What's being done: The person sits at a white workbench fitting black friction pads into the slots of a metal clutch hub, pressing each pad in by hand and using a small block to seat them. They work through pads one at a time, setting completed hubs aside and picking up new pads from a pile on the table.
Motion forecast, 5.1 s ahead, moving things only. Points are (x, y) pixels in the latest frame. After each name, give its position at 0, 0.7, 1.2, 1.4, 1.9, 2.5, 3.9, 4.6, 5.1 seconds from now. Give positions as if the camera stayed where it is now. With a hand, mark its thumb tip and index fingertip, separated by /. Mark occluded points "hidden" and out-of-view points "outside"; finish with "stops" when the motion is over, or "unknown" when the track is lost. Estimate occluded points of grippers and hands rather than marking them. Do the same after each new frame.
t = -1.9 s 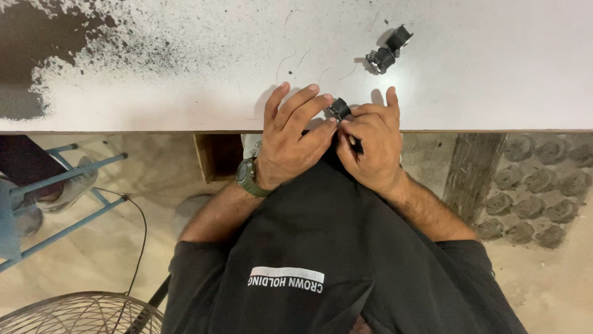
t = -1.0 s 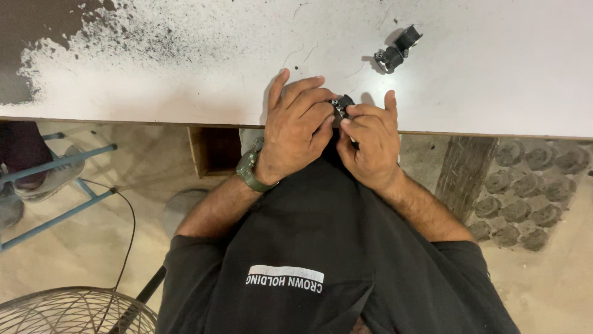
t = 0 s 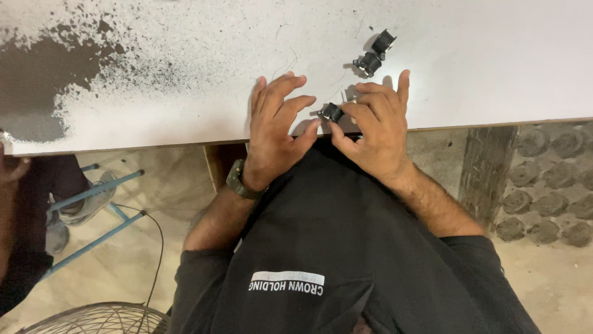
small blade with taped grip: (352, 98) (346, 103) (344, 103) (347, 103) (349, 143) (352, 139) outside (265, 178) (378, 107)
left hand: (312, 121)/(310, 109) (309, 120)/(309, 116) (314, 118)/(312, 114) (310, 120)/(308, 117) (323, 124)/(318, 120) (326, 125)/(322, 116) outside (173, 100)/(154, 73) (230, 32)/outside
right hand: (336, 123)/(343, 108) (327, 127)/(339, 112) (325, 130)/(337, 115) (329, 130)/(340, 114) (341, 136)/(345, 133) (345, 132)/(346, 127) outside (267, 183)/(271, 176) (381, 109)/(380, 112)

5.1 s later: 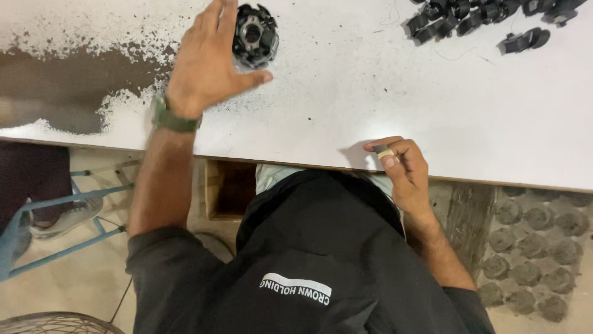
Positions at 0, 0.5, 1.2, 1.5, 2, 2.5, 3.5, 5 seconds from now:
small blade with taped grip: (384, 152) (393, 147) (359, 154) (360, 154) (361, 156) (364, 154) (363, 150) (353, 158)
round metal hub with black poles: (253, 33) (332, 133) (344, 143) (344, 142) (344, 142) (345, 143) (343, 145) (344, 150)
left hand: (270, 73)/outside (339, 161)/(331, 97) (342, 151)/(341, 139) (341, 151)/(339, 141) (341, 150)/(341, 146) (343, 145)/(340, 143) (338, 137)/(340, 127) (331, 147)/(330, 141)
right hand: (386, 155)/(385, 157) (390, 153)/(402, 150) (357, 159)/(365, 154) (356, 157)/(364, 152) (358, 156)/(362, 150) (359, 154)/(365, 148) (359, 150)/(367, 146) (349, 158)/(356, 156)

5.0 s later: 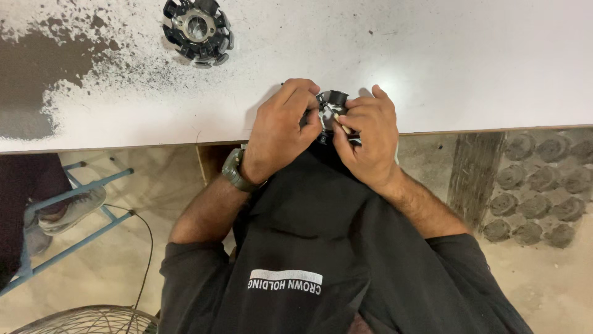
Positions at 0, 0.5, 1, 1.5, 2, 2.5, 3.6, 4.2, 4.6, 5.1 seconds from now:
small blade with taped grip: (340, 122) (343, 114) (443, 62) (376, 115) (354, 113) (349, 120) (354, 118) (352, 116) (355, 110) (353, 109)
round metal hub with black poles: (327, 116) (325, 121) (425, 55) (451, 35) stops
round metal hub with black poles: (196, 27) (196, 27) (203, 19) (323, 108) (321, 109) (324, 107) (328, 106) (329, 106) (326, 107) (324, 111)
left hand: (314, 112)/(311, 107) (311, 124)/(308, 120) (239, 41)/outside (342, 126)/(322, 87) (296, 129)/(289, 115) (324, 112)/(321, 102) (329, 106)/(324, 106) (327, 104)/(321, 103) (326, 110)/(321, 93) (318, 103)/(319, 89)
right hand: (337, 122)/(343, 119) (343, 116)/(345, 114) (437, 71)/(449, 69) (374, 119)/(387, 111) (346, 111)/(351, 103) (344, 118)/(350, 113) (348, 116)/(352, 110) (352, 115)/(351, 109) (351, 108)/(355, 101) (345, 107)/(351, 101)

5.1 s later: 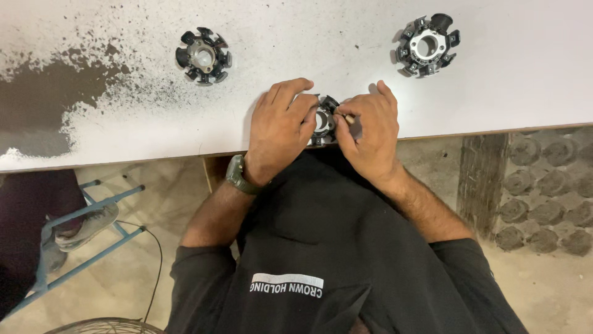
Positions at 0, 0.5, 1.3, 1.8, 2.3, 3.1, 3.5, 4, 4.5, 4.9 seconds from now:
small blade with taped grip: (347, 118) (345, 119) (338, 132) (341, 132) (351, 122) (375, 104) (333, 119) (334, 120) (329, 127) (328, 127)
round metal hub with black poles: (319, 121) (319, 122) (323, 126) (326, 125) (339, 117) (387, 44) stops
round metal hub with black poles: (203, 56) (203, 56) (203, 56) (203, 56) (203, 56) (304, 122) stops
left hand: (313, 113)/(312, 100) (313, 116)/(314, 107) (310, 127)/(310, 118) (315, 128)/(314, 118) (300, 115)/(292, 101) (326, 147)/(307, 75) (306, 123)/(299, 115) (307, 127)/(304, 111) (304, 121)/(301, 115) (310, 119)/(306, 116)
right hand: (339, 117)/(344, 110) (339, 119)/(342, 112) (333, 130)/(336, 125) (336, 131)/(338, 128) (348, 119)/(349, 115) (372, 108)/(377, 102) (331, 119)/(333, 113) (330, 123)/(332, 116) (325, 127)/(325, 118) (324, 126)/(324, 118)

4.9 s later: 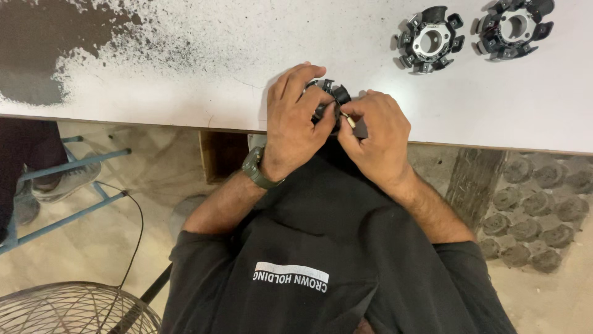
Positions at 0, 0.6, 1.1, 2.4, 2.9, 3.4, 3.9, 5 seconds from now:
small blade with taped grip: (348, 119) (350, 120) (356, 112) (353, 113) (346, 122) (348, 126) (344, 123) (490, 115)
round metal hub with black poles: (325, 106) (326, 106) (324, 107) (325, 112) (328, 113) (331, 114) (331, 113) (398, 68)
left hand: (330, 107)/(326, 103) (328, 106)/(323, 106) (323, 102)/(316, 87) (320, 103)/(324, 92) (311, 112)/(314, 103) (319, 107)/(318, 99) (316, 110)/(316, 101) (403, 103)/(424, 39)
right hand: (344, 117)/(347, 108) (344, 117)/(345, 109) (350, 107)/(354, 101) (346, 112)/(349, 105) (340, 121)/(343, 115) (344, 123)/(348, 120) (338, 119)/(341, 116) (482, 121)/(503, 122)

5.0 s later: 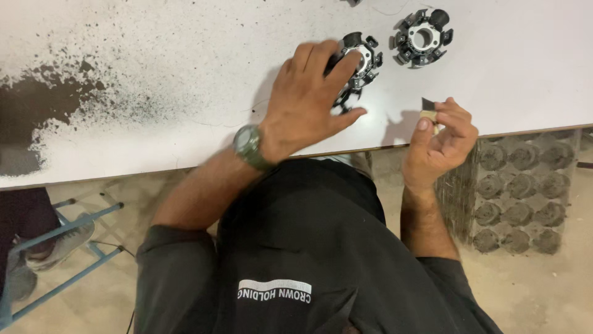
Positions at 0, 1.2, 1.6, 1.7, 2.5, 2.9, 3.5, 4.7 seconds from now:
small blade with taped grip: (428, 113) (499, 89) (442, 88) (422, 91) (312, 127) (311, 122) (308, 136) (308, 136)
round metal hub with black poles: hidden (4, 101) (6, 73) (85, 78) (271, 130) stops
left hand: (352, 116)/(351, 60) (261, 149)/(262, 121) (92, 55)/(41, 35) (141, 72)/(107, 40) (288, 132)/(279, 126) (280, 147)/(279, 130) (285, 129)/(282, 121) (288, 131)/(282, 127)
right hand: (423, 119)/(441, 118) (495, 97)/(507, 95) (440, 95)/(454, 91) (424, 98)/(439, 91) (310, 127)/(311, 119) (307, 125)/(308, 116) (304, 136)/(304, 127) (307, 134)/(304, 129)

